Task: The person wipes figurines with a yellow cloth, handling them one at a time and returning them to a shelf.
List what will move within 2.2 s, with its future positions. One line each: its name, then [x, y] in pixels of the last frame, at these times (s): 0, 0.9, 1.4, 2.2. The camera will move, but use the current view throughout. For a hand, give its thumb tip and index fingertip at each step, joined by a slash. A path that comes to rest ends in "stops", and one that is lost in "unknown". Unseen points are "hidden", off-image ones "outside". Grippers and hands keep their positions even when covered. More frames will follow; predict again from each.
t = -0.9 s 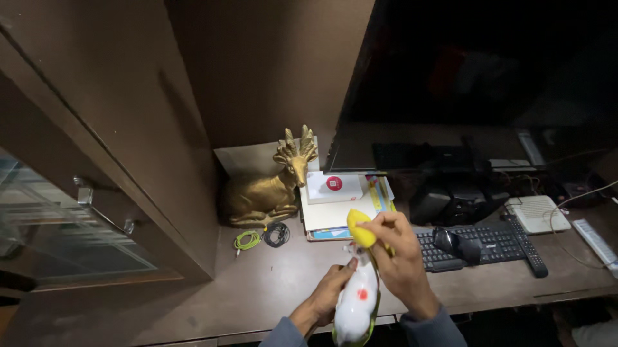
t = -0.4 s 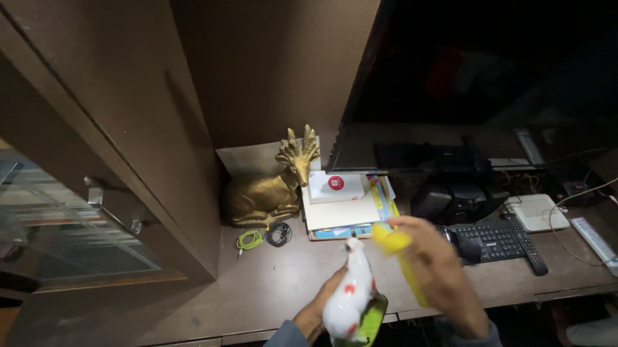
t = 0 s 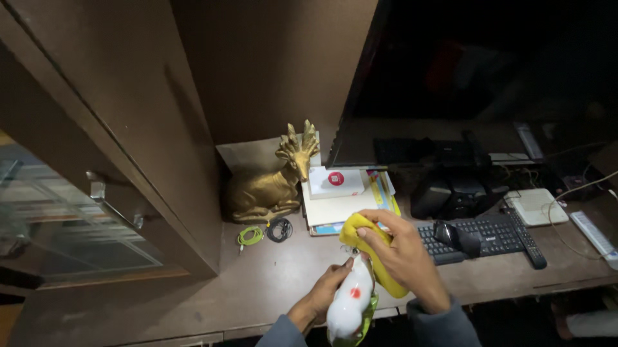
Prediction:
white cow figurine with red spots and green base: [351, 303] [319, 283] [329, 280] [337, 274]
yellow cloth: [368, 245] [332, 235] [330, 239] [350, 236]
left hand: [352, 262]/[365, 283] [320, 252]/[337, 261] [323, 246]/[340, 255] [330, 239]/[345, 264]
right hand: [363, 231]/[362, 217] [340, 237]/[331, 221] [340, 255]/[330, 240] [355, 253]/[347, 235]

